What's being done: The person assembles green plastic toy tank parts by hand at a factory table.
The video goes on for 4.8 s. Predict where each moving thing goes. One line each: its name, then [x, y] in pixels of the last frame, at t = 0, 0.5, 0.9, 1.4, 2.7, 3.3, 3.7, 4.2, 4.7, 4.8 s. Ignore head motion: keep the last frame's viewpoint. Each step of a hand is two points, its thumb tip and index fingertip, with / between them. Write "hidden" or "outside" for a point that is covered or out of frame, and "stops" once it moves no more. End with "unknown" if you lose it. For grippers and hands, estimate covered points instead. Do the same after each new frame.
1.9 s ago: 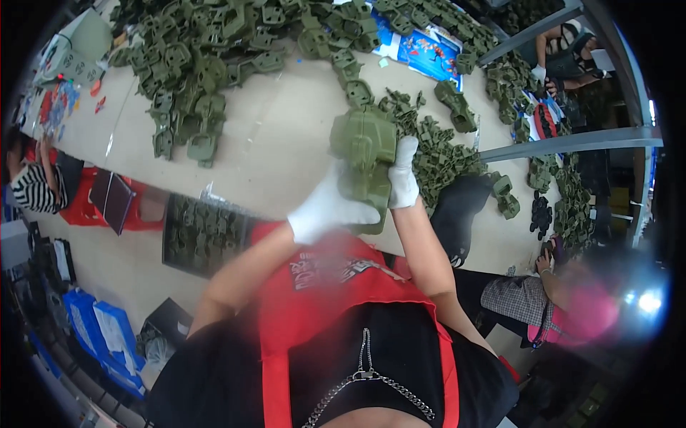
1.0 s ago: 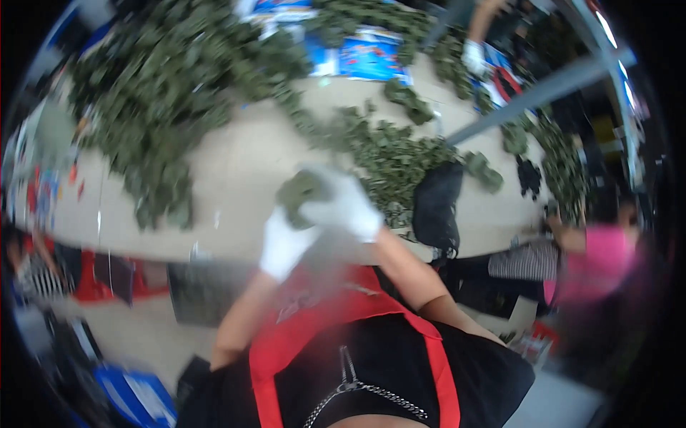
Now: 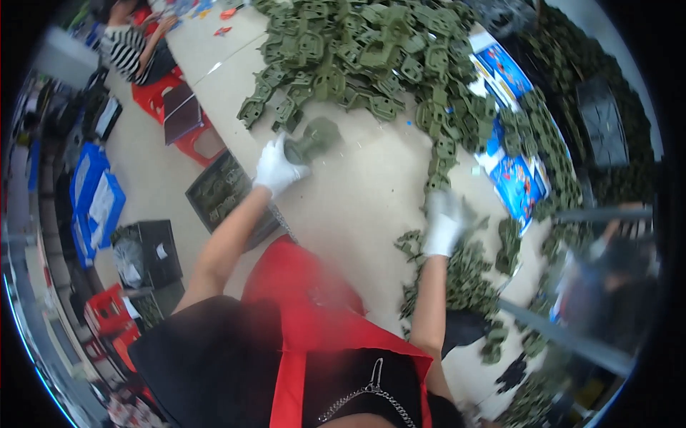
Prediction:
green plastic body shell: [311, 142] [349, 226] [346, 218] [417, 335] [387, 251] [415, 325] [348, 284] [351, 263] [347, 282] [351, 278]
narrow green plastic chassis: [437, 195] [364, 243] [392, 257] stops
left hand: [311, 169]/[288, 139] [336, 241]/[346, 205] [347, 203]/[351, 210] [421, 334]/[422, 329] [349, 295]/[374, 293] [409, 311]/[434, 285] [353, 258]/[368, 253] [363, 252]/[371, 219] [361, 277]/[371, 249] [361, 276]/[372, 249]
right hand: [436, 205]/[444, 194] [352, 250]/[358, 233] [370, 272]/[377, 265] [379, 371]/[402, 352] [337, 310]/[341, 307] [370, 349]/[373, 332] [425, 226]/[431, 233] [399, 271]/[404, 261] [380, 259]/[387, 268] [380, 259]/[386, 266]

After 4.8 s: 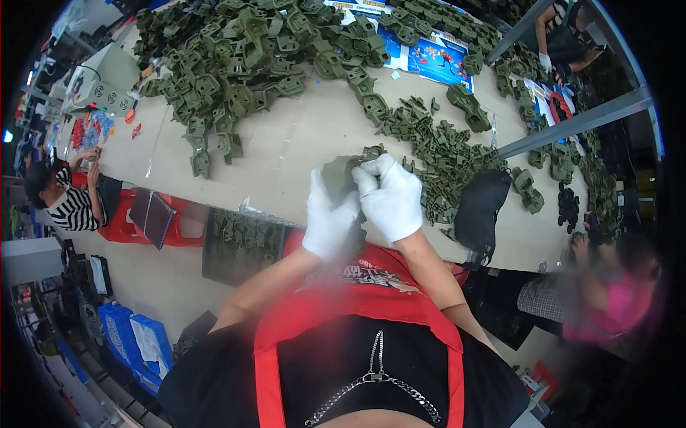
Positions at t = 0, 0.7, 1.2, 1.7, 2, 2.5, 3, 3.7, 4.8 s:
green plastic body shell: [345, 195] [344, 197] [335, 205] [344, 201] [337, 200] [332, 203] [326, 202] [336, 202] [299, 187]
left hand: [356, 195]/[347, 169] [351, 204]/[355, 189] [342, 211]/[345, 196] [357, 217]/[359, 209] [351, 218]/[353, 207] [348, 220]/[349, 210] [341, 220]/[342, 205] [349, 217]/[351, 201] [301, 179]/[301, 173]
right hand: [359, 172]/[367, 173] [398, 161]/[404, 164] [383, 215]/[386, 204] [370, 242]/[373, 231] [362, 239]/[367, 232] [357, 237]/[358, 232] [353, 248]/[357, 235] [361, 236]/[364, 226] [347, 188]/[356, 177]

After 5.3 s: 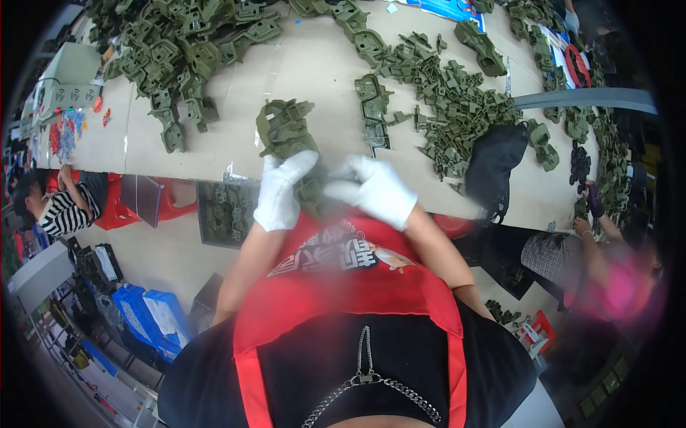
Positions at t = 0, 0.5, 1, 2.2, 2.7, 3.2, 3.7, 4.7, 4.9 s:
green plastic body shell: [294, 152] [319, 157] [300, 165] [342, 150] [381, 209] [380, 226] [383, 203] [377, 209] [362, 204]
narrow green plastic chassis: [373, 112] hidden hidden [363, 150] [399, 214] [395, 224] [397, 197] [384, 214] [383, 206]
left hand: [307, 155]/[305, 143] [328, 143]/[332, 117] [310, 154]/[320, 138] [288, 95]/[331, 65] [358, 233]/[377, 166] [384, 260]/[384, 210] [380, 231]/[378, 196] [357, 208]/[351, 166] [362, 222]/[360, 191]
right hand: [332, 187]/[335, 179] [364, 114]/[367, 104] [358, 103]/[360, 85] [368, 218]/[404, 115] [396, 245]/[410, 189] [383, 258]/[400, 209] [384, 207]/[394, 168] [404, 196]/[422, 164] [361, 210]/[360, 186]

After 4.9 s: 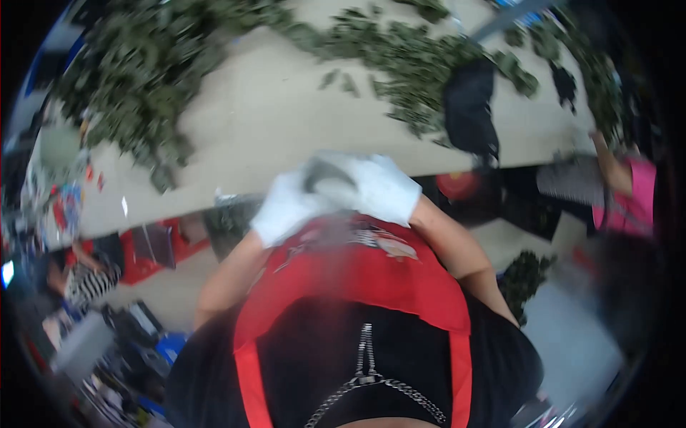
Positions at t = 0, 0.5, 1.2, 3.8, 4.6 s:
green plastic body shell: [330, 182] [386, 195] [358, 162] [148, 169] [155, 158]
narrow green plastic chassis: [359, 181] [356, 166] [352, 147] [148, 169] [155, 158]
narrow green plastic chassis: [303, 36] [303, 36] [303, 36] [303, 36] [311, 118]
left hand: [338, 199]/[330, 172] [305, 196]/[299, 154] [345, 163]/[339, 122] [203, 136]/[181, 147] [269, 183]/[267, 142]
right hand: [325, 186]/[321, 165] [315, 198]/[303, 169] [340, 186]/[354, 158] [343, 125]/[340, 113] [315, 143]/[324, 125]

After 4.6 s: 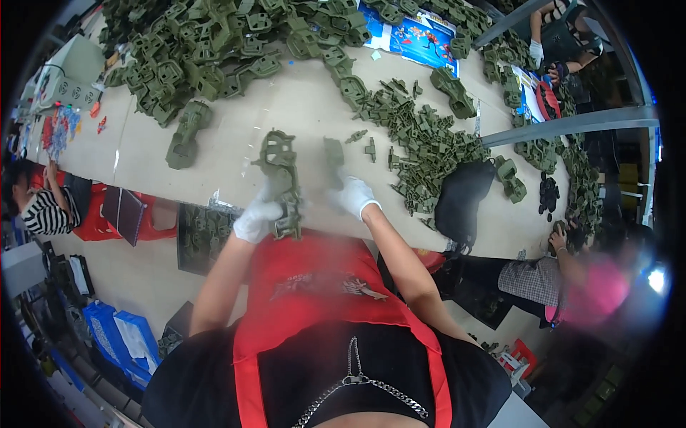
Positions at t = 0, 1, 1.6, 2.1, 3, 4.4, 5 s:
green plastic body shell: [281, 182] [335, 194] [337, 197] [327, 209] [313, 202] [274, 184] [276, 199]
narrow green plastic chassis: [334, 166] hidden [338, 159] [338, 159] [338, 159] [302, 197] [278, 201]
small green plastic peg: [371, 149] [366, 165] [356, 171] hidden hidden hidden hidden
left hand: [288, 211]/[295, 172] [345, 192]/[338, 153] [347, 200]/[334, 167] [324, 199]/[337, 180] [327, 213]/[326, 202] [256, 176]/[276, 168] [238, 209]/[274, 164]
right hand: [329, 189]/[341, 175] [371, 170]/[378, 168] [362, 177]/[365, 178] [357, 144]/[358, 125] [340, 240]/[347, 236] [295, 187]/[306, 173] [299, 187]/[290, 162]

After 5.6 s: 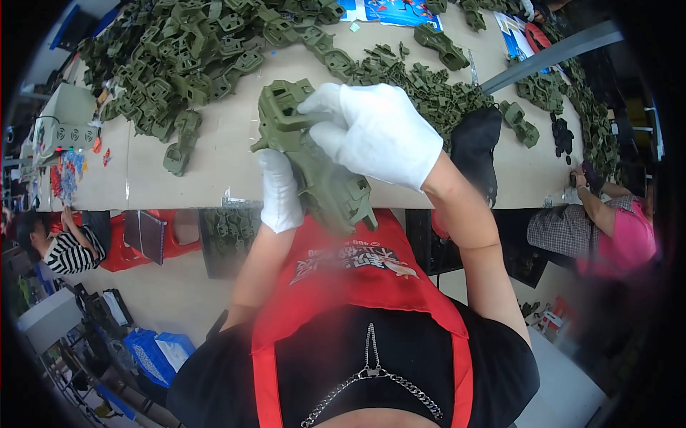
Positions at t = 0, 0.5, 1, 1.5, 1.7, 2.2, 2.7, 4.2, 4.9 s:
green plastic body shell: [311, 158] [308, 160] [304, 152] [352, 177] [359, 201] [348, 205] [363, 198] [357, 208] [338, 193]
narrow green plastic chassis: [324, 155] [318, 157] [315, 150] [359, 169] [359, 187] [342, 192] [352, 187] [337, 205] [327, 189]
left hand: [258, 157]/[307, 113] [267, 159]/[309, 116] [304, 146]/[299, 118] [330, 237]/[325, 207] [365, 237]/[362, 191] [365, 212]/[361, 195] [348, 220]/[334, 175] [342, 209]/[340, 182] [345, 208]/[341, 180]
right hand: [319, 130]/[313, 106] [319, 135]/[310, 112] [312, 132]/[309, 110] [376, 187]/[373, 145] [372, 218]/[358, 172] [367, 183]/[359, 156] [400, 194]/[388, 167] [346, 206]/[332, 176] [339, 195]/[328, 173]

